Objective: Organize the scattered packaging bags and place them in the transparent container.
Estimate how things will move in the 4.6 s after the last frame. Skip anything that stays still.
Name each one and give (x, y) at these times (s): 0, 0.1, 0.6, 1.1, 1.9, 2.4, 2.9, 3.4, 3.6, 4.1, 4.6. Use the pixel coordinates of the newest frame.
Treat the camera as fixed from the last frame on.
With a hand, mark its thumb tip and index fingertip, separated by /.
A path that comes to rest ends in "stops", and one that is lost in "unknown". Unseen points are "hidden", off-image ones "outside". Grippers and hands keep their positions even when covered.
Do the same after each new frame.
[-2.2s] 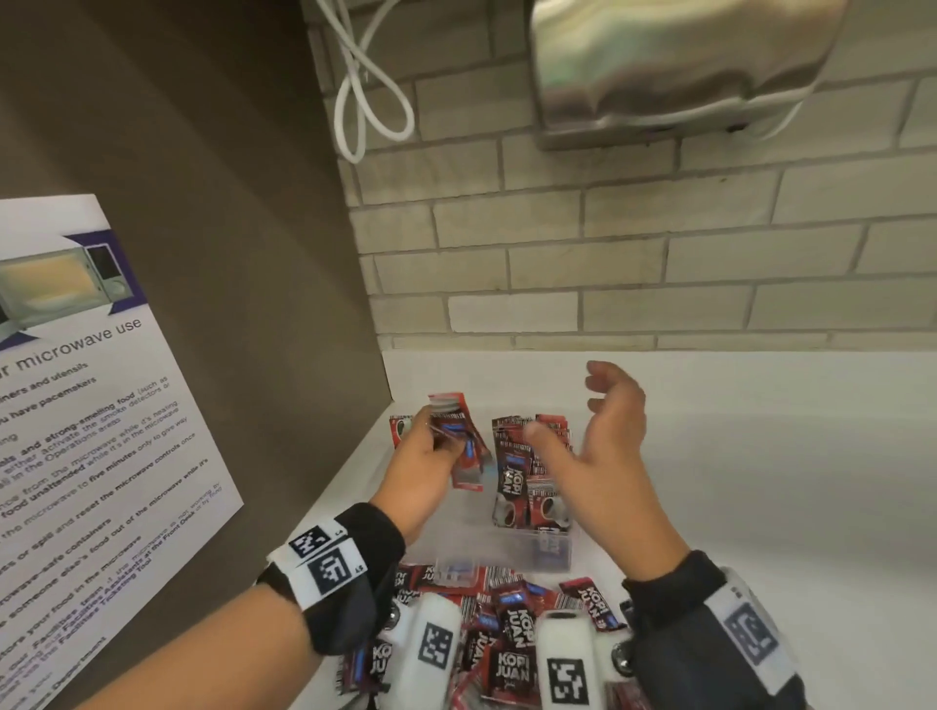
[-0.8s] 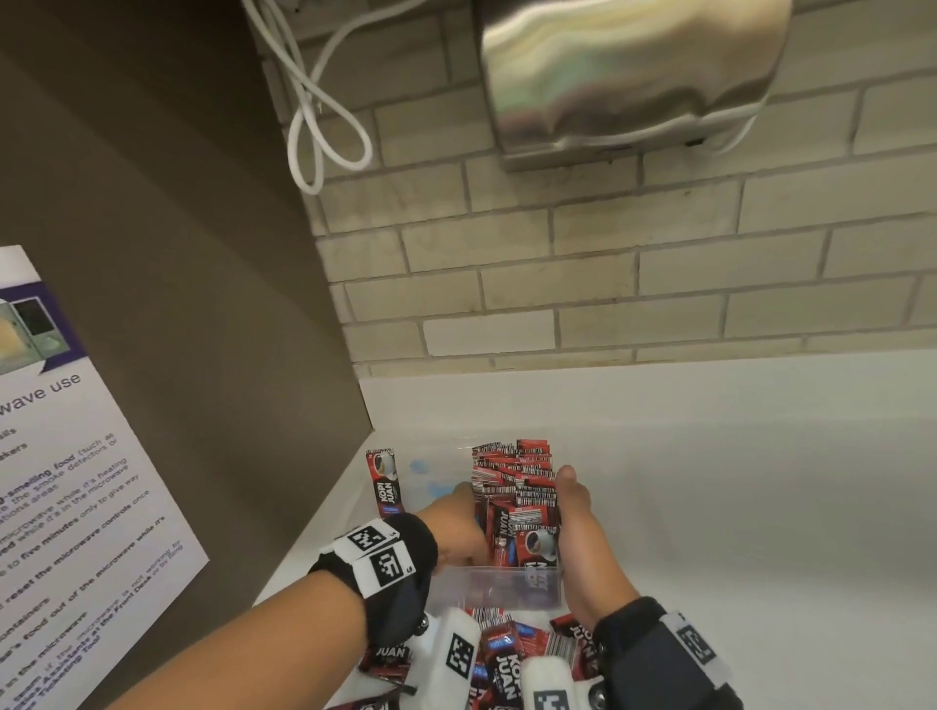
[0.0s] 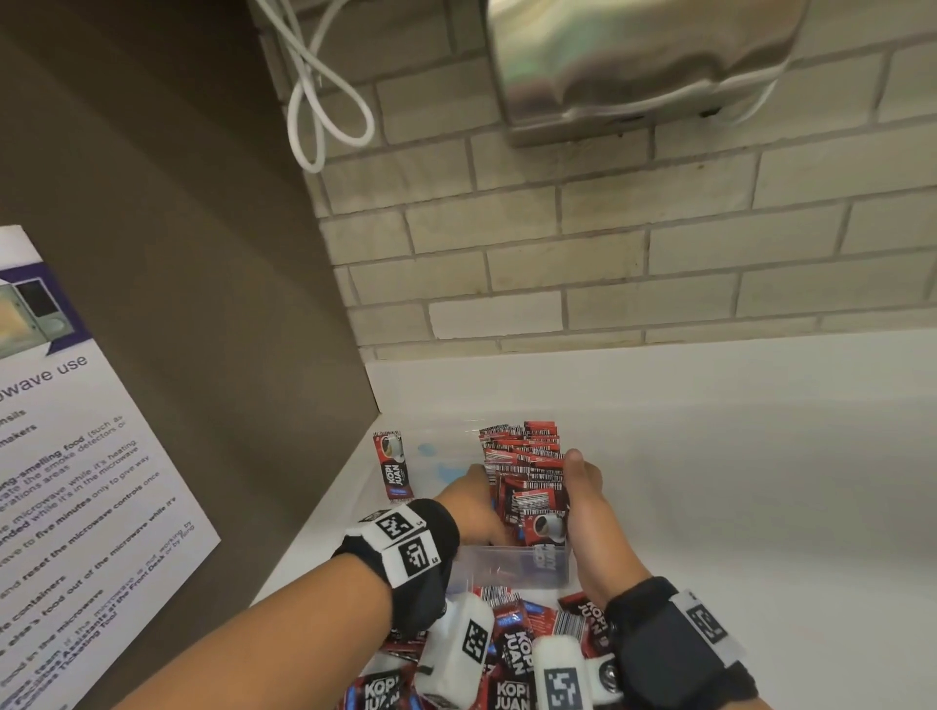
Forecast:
bunch of red coffee sachets: (511, 656) (511, 656) (511, 656) (511, 656) (511, 656) (468, 702) outside (473, 683) outside (506, 698) (385, 509)
left hand: (523, 543)/(512, 490) (523, 542)/(508, 487) (501, 516)/(486, 480) (486, 537)/(518, 518) (348, 561)/(409, 518) outside/(437, 690) outside outside/(434, 694) outside outside (364, 521)/(360, 469)
right hand: (570, 449)/(547, 458) (568, 447)/(548, 458) (567, 448)/(548, 458) (568, 447)/(552, 459) (593, 430)/(584, 431) outside/(480, 598) outside/(482, 629) (500, 703)/(486, 646) (470, 706)/(452, 634) outside/(460, 640) (388, 526)/(374, 465)

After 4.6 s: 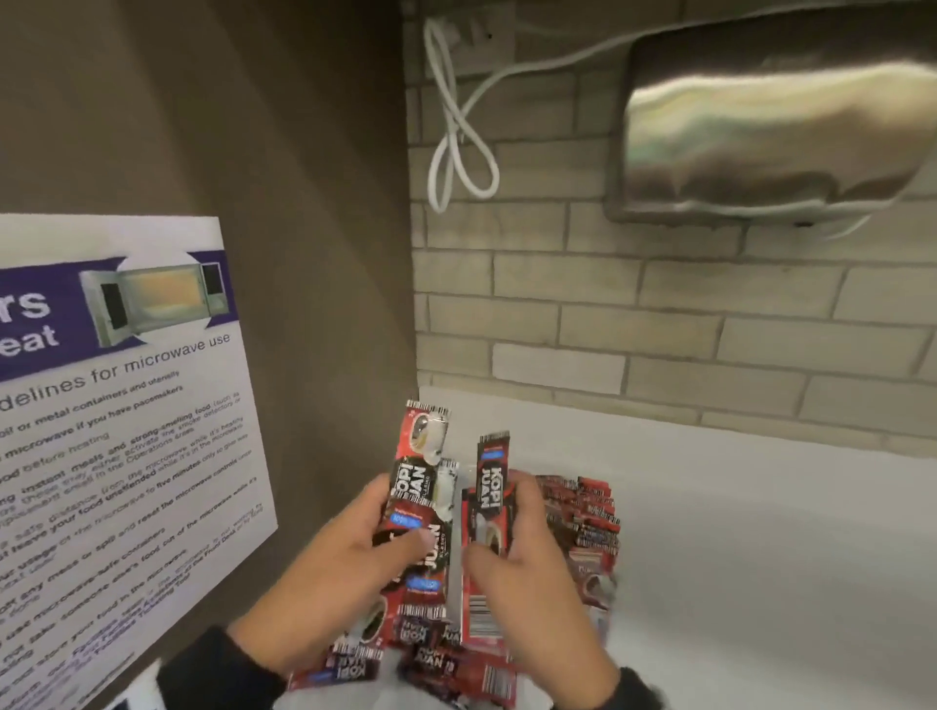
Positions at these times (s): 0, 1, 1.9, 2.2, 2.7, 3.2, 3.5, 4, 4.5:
bunch of red coffee sachets: (442, 530) (491, 511) (470, 537) (423, 516) (414, 510) (488, 538) (448, 506) (476, 498) (485, 473)
left hand: (441, 536)/(448, 485) (495, 459)/(485, 451) (473, 495)/(500, 486) (423, 418)/(430, 405) (404, 433)/(410, 417) (518, 484)/(502, 425) (460, 446)/(467, 426) (511, 536)/(463, 405) (504, 498)/(503, 444)
right hand: (459, 546)/(462, 485) (492, 527)/(480, 502) (455, 537)/(467, 483) (476, 530)/(471, 499) (471, 529)/(498, 475) (472, 511)/(512, 430) (454, 511)/(455, 499) (486, 546)/(440, 479) (672, 464)/(680, 427)

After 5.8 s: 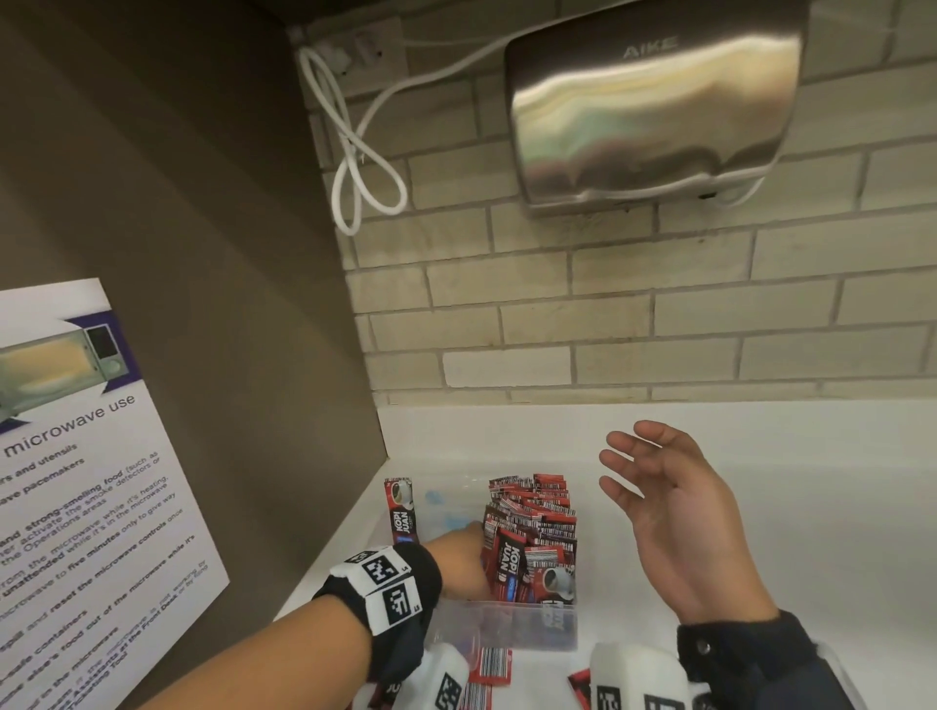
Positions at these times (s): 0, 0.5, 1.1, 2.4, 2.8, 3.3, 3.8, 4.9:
bunch of red coffee sachets: hidden hidden hidden outside outside outside outside (413, 569)
left hand: (520, 591)/(504, 561) (511, 612)/(517, 563) (501, 609)/(508, 525) outside/(320, 693) outside outside outside/(253, 697) (419, 601)/(410, 523)
right hand: (634, 458)/(629, 430) (587, 502)/(547, 511) (590, 500)/(538, 519) outside outside outside outside (430, 613)/(422, 547)

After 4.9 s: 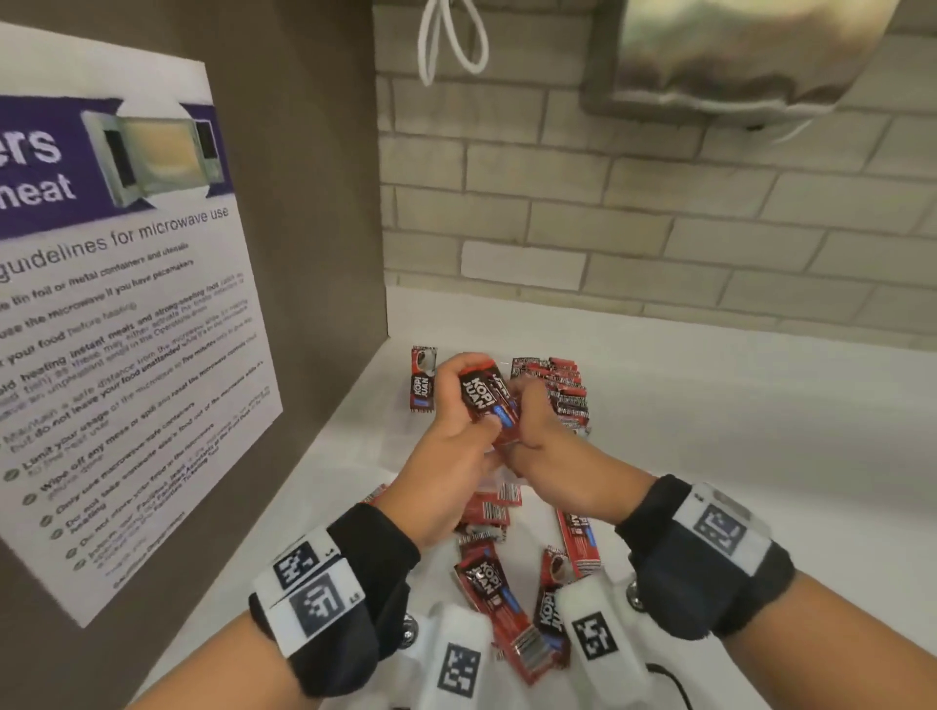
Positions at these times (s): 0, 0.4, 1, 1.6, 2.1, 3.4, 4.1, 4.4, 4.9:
bunch of red coffee sachets: (490, 398) (489, 345) (527, 417) (501, 413) (498, 414) (505, 415) (517, 416) stops
left hand: (494, 422)/(499, 360) (486, 348)/(486, 302) (515, 428)/(531, 395) (507, 443)/(485, 383) (494, 434)/(484, 372) (492, 453)/(511, 436) (518, 449)/(512, 399) (517, 447)/(521, 414) (492, 421)/(491, 411)
right hand: (494, 435)/(486, 388) (545, 374)/(566, 324) (586, 432)/(611, 406) (584, 443)/(597, 424) (594, 443)/(600, 424) (555, 461)/(572, 411) (556, 469)/(557, 421) (555, 470)/(558, 421) (549, 465)/(558, 425)

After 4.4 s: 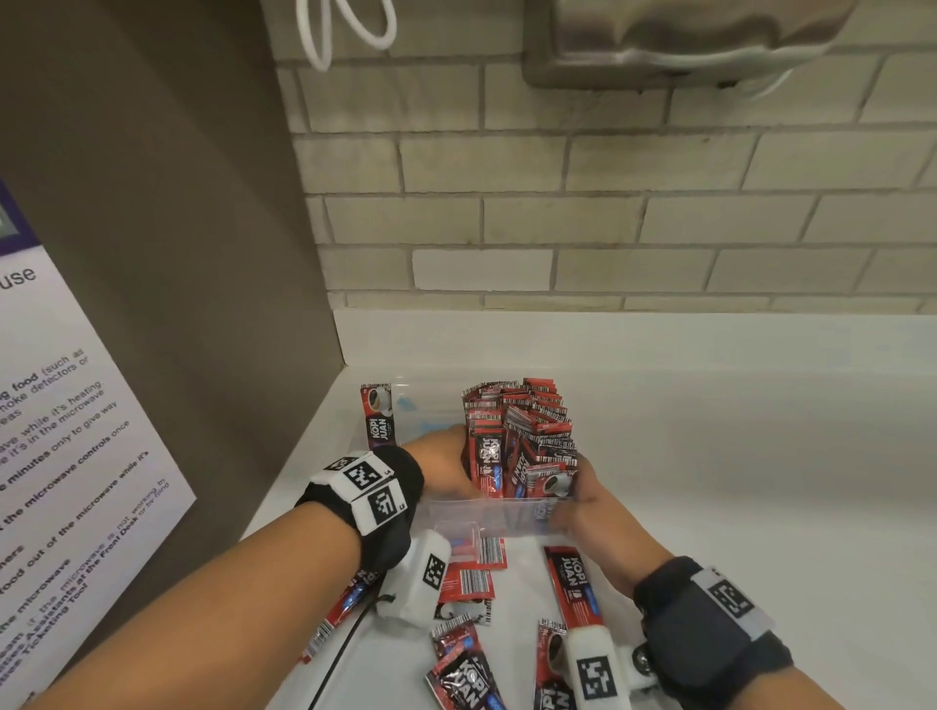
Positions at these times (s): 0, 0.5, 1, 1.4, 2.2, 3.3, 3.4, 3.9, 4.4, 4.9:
bunch of red coffee sachets: (486, 632) (486, 632) (486, 632) (464, 636) (449, 640) (385, 602) (381, 612) (260, 587) (274, 599) (282, 607)
left hand: (495, 494)/(498, 450) (464, 463)/(463, 447) (381, 493)/(403, 489) outside/(381, 629) (338, 670)/(366, 628) (388, 586)/(411, 548) (380, 592)/(401, 552) (252, 552)/(264, 540) (268, 563)/(285, 544) (278, 570)/(298, 547)
right hand: (543, 519)/(540, 456) (534, 516)/(541, 461) (594, 638)/(610, 577) outside/(497, 624) outside/(473, 643) (354, 622)/(354, 542) (344, 662)/(346, 537) (414, 683)/(401, 579) (415, 701)/(385, 607) outside/(430, 658)

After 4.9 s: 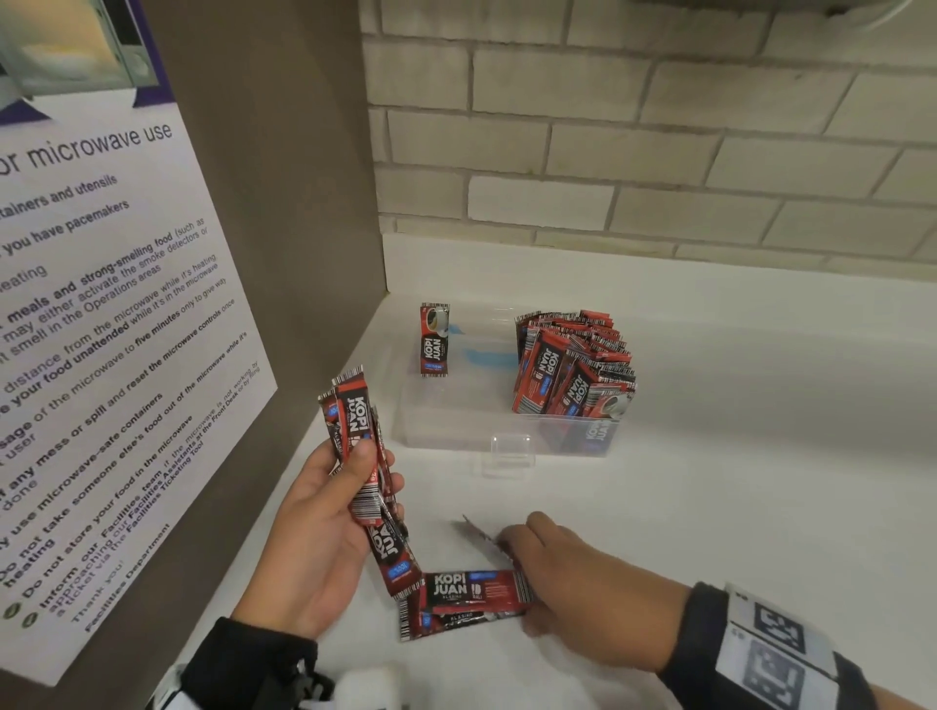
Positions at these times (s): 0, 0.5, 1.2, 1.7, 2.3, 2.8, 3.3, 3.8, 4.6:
bunch of red coffee sachets: (369, 483) (357, 474) (331, 480) (346, 477) (453, 454) (439, 486) (479, 439) (463, 456) (451, 462)
left hand: (370, 449)/(382, 434) (352, 441)/(364, 428) (327, 446)/(337, 434) (339, 446)/(352, 432) (460, 436)/(450, 408) (448, 552)/(457, 446) (476, 545)/(425, 425) (456, 540)/(446, 424) (473, 518)/(436, 426)
right hand: (515, 609)/(488, 545) (527, 533)/(516, 523) (441, 640)/(463, 544) (500, 545)/(490, 527) (445, 433)/(419, 418) (398, 478)/(394, 445) (449, 407)/(455, 386) (427, 461)/(427, 449) (411, 475)/(435, 425)

